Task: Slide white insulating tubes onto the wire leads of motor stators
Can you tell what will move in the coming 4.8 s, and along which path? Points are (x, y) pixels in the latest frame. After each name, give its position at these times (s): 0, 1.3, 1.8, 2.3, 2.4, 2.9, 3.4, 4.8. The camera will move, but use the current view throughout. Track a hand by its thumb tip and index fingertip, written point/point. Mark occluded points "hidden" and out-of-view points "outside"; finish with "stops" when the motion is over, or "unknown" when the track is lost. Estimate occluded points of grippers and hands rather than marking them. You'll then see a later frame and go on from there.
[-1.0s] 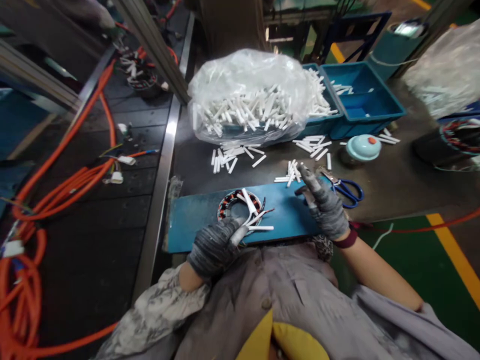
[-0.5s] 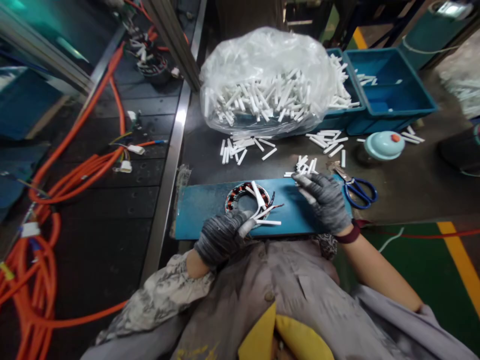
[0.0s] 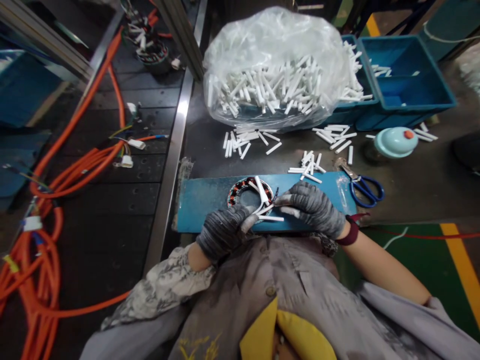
small bunch of white tubes: (335, 136) (330, 133) (333, 130) (324, 135) (323, 135) (324, 132) (339, 120) hidden
right hand: (283, 208)/(275, 204) (338, 137)/(334, 138) (330, 144)/(325, 136) (322, 138)/(329, 126) (322, 140)/(328, 129) (324, 139)/(325, 134) (346, 125)/(341, 116) (340, 149)/(335, 143)

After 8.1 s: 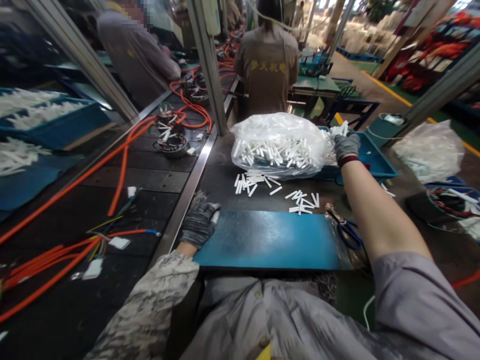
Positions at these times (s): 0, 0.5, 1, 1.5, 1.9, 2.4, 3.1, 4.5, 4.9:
motor stator with orange cable: (173, 145) (173, 145) (173, 145) (173, 145) (173, 145) (173, 145) (173, 145) hidden (167, 197)
handful of white insulating tubes: hidden (361, 133) (301, 194) (308, 197) stops
left hand: (216, 211)/(220, 206) (216, 210)/(219, 206) (263, 203)/(265, 193) (274, 186)/(274, 179) (269, 186)/(270, 179) (265, 183)/(265, 175) (270, 178)/(275, 174) unknown

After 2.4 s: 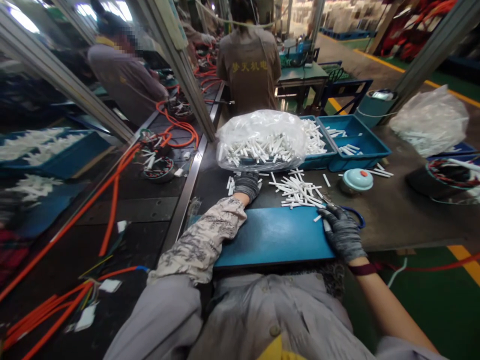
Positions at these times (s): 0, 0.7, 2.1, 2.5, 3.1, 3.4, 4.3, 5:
motor stator with orange cable: (158, 169) (158, 169) hidden (154, 209) (213, 218) (231, 225) (231, 234) (241, 230)
left hand: (257, 181)/(256, 173) (261, 176)/(266, 171) unknown
right hand: (325, 220)/(318, 211) (323, 219)/(317, 214) (318, 219)/(312, 209) (317, 219)/(310, 215) (268, 222)/(261, 216) (246, 240)/(240, 231) (249, 234)/(242, 228) (246, 233)/(245, 230)

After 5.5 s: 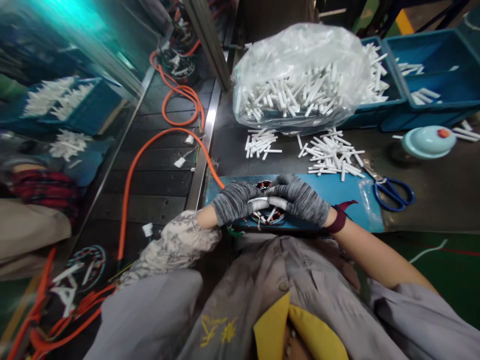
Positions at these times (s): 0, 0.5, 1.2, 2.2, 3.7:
left hand: (269, 202)/(257, 202) (285, 205)/(277, 193) (261, 227)/(261, 200) (265, 216)/(270, 200) (275, 214)/(280, 201)
right hand: (269, 200)/(266, 197) (284, 197)/(285, 194) (315, 171)/(316, 168) (296, 196)/(290, 191) (319, 202)/(317, 197)

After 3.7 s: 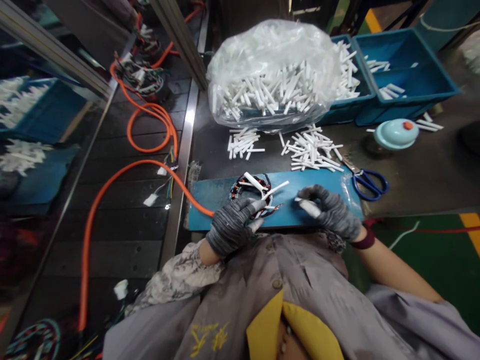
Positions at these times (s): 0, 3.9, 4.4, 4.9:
motor stator with orange cable: (152, 85) (152, 85) (146, 110) (140, 137)
left hand: (261, 215)/(265, 201) (145, 139)/(139, 129) unknown
right hand: (303, 199)/(301, 194) (300, 209)/(288, 209) (301, 207)/(285, 210) (297, 208)/(284, 206)

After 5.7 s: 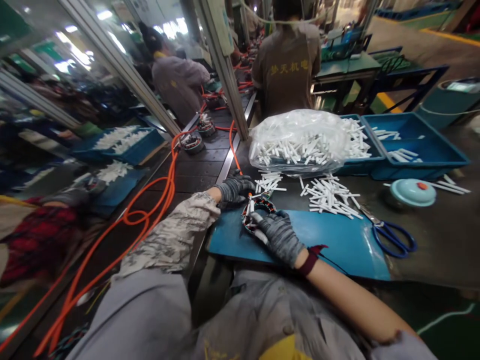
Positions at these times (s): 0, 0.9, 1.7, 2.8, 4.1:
motor stator with orange cable: (259, 215) (262, 230) (265, 232) stops
left hand: (243, 192)/(252, 188) (246, 184)/(240, 182) (263, 240)/(270, 233) (260, 230)/(263, 228) (254, 244)/(255, 236)
right hand: (253, 229)/(249, 215) (269, 238)/(263, 227) (270, 237)/(265, 234) (262, 230)/(265, 231) (325, 206)/(325, 203)

